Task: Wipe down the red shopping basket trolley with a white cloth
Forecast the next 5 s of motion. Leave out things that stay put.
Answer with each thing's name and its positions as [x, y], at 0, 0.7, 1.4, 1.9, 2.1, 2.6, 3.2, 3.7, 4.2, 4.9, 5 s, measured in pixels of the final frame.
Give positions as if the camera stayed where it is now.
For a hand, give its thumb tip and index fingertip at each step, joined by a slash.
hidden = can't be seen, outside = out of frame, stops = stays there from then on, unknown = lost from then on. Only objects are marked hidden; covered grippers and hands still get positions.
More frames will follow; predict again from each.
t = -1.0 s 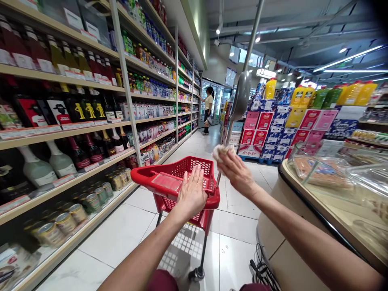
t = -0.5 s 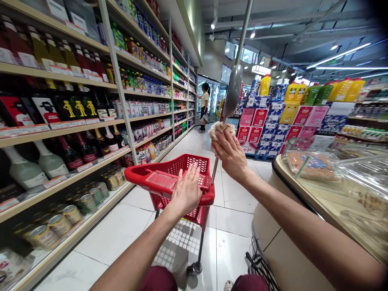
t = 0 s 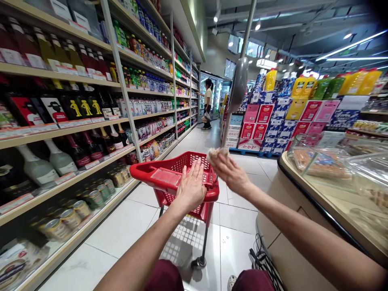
red shopping trolley: [179, 182] [181, 183] [180, 183] [180, 183] [181, 183] [183, 184] [200, 181] [205, 181] [204, 180] [196, 184] [193, 185]
white cloth: [216, 154] [217, 155] [225, 139] [216, 168] [217, 172] [218, 179] [215, 172] [221, 170] [224, 172] [205, 177] [179, 172]
left hand: [201, 185]/[203, 165] [205, 185]/[206, 165] [204, 185]/[206, 165] [204, 185]/[203, 164] [189, 179]/[185, 167] [197, 178]/[194, 174] [196, 171]/[195, 167] [202, 170]/[199, 164] [226, 177]/[224, 164] [197, 181]/[201, 175] [182, 180]/[186, 173]
right hand: [222, 168]/[210, 160] [223, 172]/[211, 166] [225, 162]/[215, 154] [227, 178]/[213, 173] [226, 186]/[214, 180] [224, 186]/[214, 179] [222, 185]/[214, 175] [232, 183]/[223, 174] [222, 185]/[223, 166] [221, 191]/[218, 185] [219, 191]/[215, 186]

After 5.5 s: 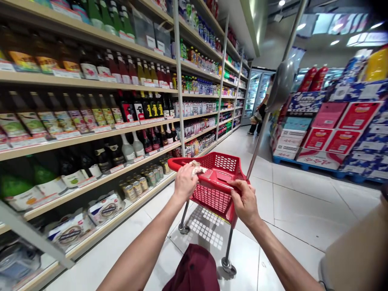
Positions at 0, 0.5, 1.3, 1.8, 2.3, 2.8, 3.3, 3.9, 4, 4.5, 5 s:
red shopping trolley: [216, 183] [181, 189] [109, 219] [118, 220] [108, 243] [105, 253] [74, 283] outside outside [61, 279] [68, 271]
white cloth: [198, 170] [153, 183] [122, 208] [147, 208] [66, 246] [105, 236] [87, 260] outside outside [59, 266] [87, 252]
left hand: [199, 176]/[203, 170] [152, 193]/[155, 182] [111, 221]/[118, 207] [145, 224]/[145, 208] [83, 254]/[92, 234] [95, 256]/[103, 236] outside/[68, 269] outside outside [65, 281]/[70, 256] [76, 280]/[78, 257]
right hand: [234, 190]/[231, 185] [211, 188]/[210, 185] [150, 207]/[143, 204] [162, 209]/[157, 201] [131, 241]/[126, 223] [141, 244]/[128, 227] [121, 261]/[107, 246] [99, 270]/[82, 256] [99, 271]/[82, 258] [112, 255]/[98, 236] [121, 246]/[110, 227]

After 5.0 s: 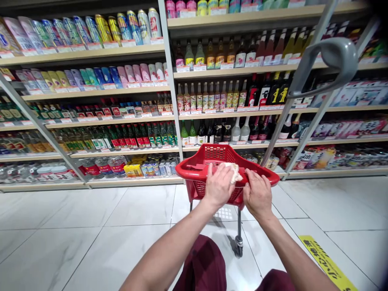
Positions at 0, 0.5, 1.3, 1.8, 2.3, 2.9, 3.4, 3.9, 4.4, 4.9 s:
white cloth: [233, 172] [218, 170] [223, 168] [258, 173] [242, 170] [255, 173] [262, 173] [230, 167] [254, 173] [232, 168]
left hand: [227, 181]/[229, 171] [213, 178]/[215, 170] [227, 183]/[220, 161] [215, 183]/[209, 165] [213, 177]/[209, 166] [209, 180]/[206, 168] [208, 180]/[205, 167] [208, 180]/[207, 168] [206, 182]/[205, 169] [210, 184]/[209, 171]
right hand: [247, 184]/[247, 168] [248, 185]/[244, 172] [226, 177]/[224, 164] [250, 179]/[249, 171] [247, 177]/[244, 169] [253, 175]/[249, 169] [261, 174]/[258, 167] [240, 177]/[235, 169] [246, 173]/[242, 169] [233, 176]/[230, 169]

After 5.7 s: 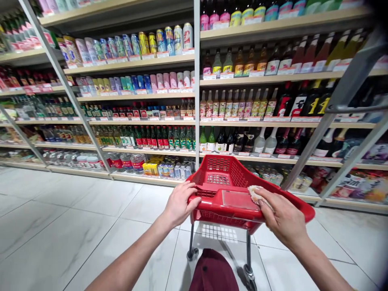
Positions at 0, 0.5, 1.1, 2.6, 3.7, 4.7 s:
red shopping trolley: [233, 196] [209, 178] [183, 183] [187, 194] [190, 199] [194, 197]
white cloth: [256, 194] [198, 179] [175, 192] [239, 173] [220, 187] [182, 204]
left hand: [199, 197]/[200, 190] [179, 193]/[180, 184] [169, 194]/[176, 189] [186, 203]/[186, 196] [189, 207]/[186, 195] [187, 203]/[190, 194]
right hand: [258, 202]/[252, 191] [200, 181]/[195, 181] [181, 196]/[176, 188] [235, 183]/[232, 175] [223, 194]/[220, 183] [228, 194]/[225, 185]

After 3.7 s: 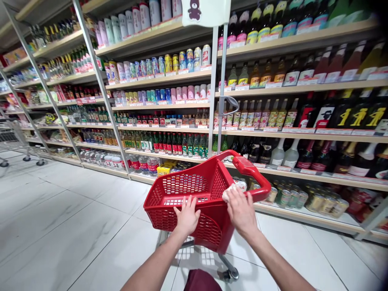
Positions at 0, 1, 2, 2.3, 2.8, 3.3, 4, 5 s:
red shopping trolley: [200, 202] [204, 201] [202, 206] [204, 207] [205, 205] [206, 206] [209, 205] [211, 204]
white cloth: [230, 193] [193, 206] [170, 208] [163, 209] [184, 205] [199, 206] [206, 204] [210, 205]
left hand: [199, 210]/[196, 198] [197, 206]/[200, 198] [164, 212]/[170, 203] [163, 210]/[169, 201] [175, 209]/[181, 201] [189, 209]/[195, 201] [201, 205]/[205, 198] [210, 207]/[210, 195]
right hand: [233, 201]/[230, 190] [238, 202]/[235, 192] [221, 213]/[217, 203] [225, 213]/[221, 204] [226, 214]/[220, 204] [229, 213]/[223, 203] [234, 214]/[227, 204] [213, 213]/[209, 198]

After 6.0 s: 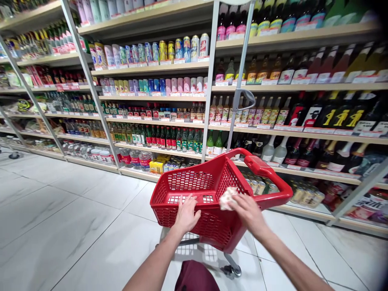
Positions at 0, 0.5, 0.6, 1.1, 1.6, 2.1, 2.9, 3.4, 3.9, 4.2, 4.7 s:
white cloth: [228, 199] [253, 191] [271, 187] [262, 190] [246, 193] [257, 188] [255, 187] [229, 193] [221, 201] [219, 202] [190, 204]
left hand: [199, 212]/[200, 205] [203, 209]/[204, 203] [203, 209]/[204, 203] [203, 209]/[203, 201] [203, 208]/[204, 200] [201, 211]/[204, 202] [190, 216]/[195, 203] [191, 217]/[196, 202] [220, 203]/[220, 193] [210, 206]/[213, 198] [182, 207]/[187, 199]
right hand: [240, 208]/[231, 204] [259, 199]/[252, 193] [275, 196]/[266, 191] [268, 200]/[262, 191] [259, 200]/[248, 193] [258, 199]/[248, 189] [250, 199]/[242, 188] [233, 202]/[225, 192] [226, 211]/[221, 192] [240, 208]/[231, 191] [233, 207]/[224, 195]

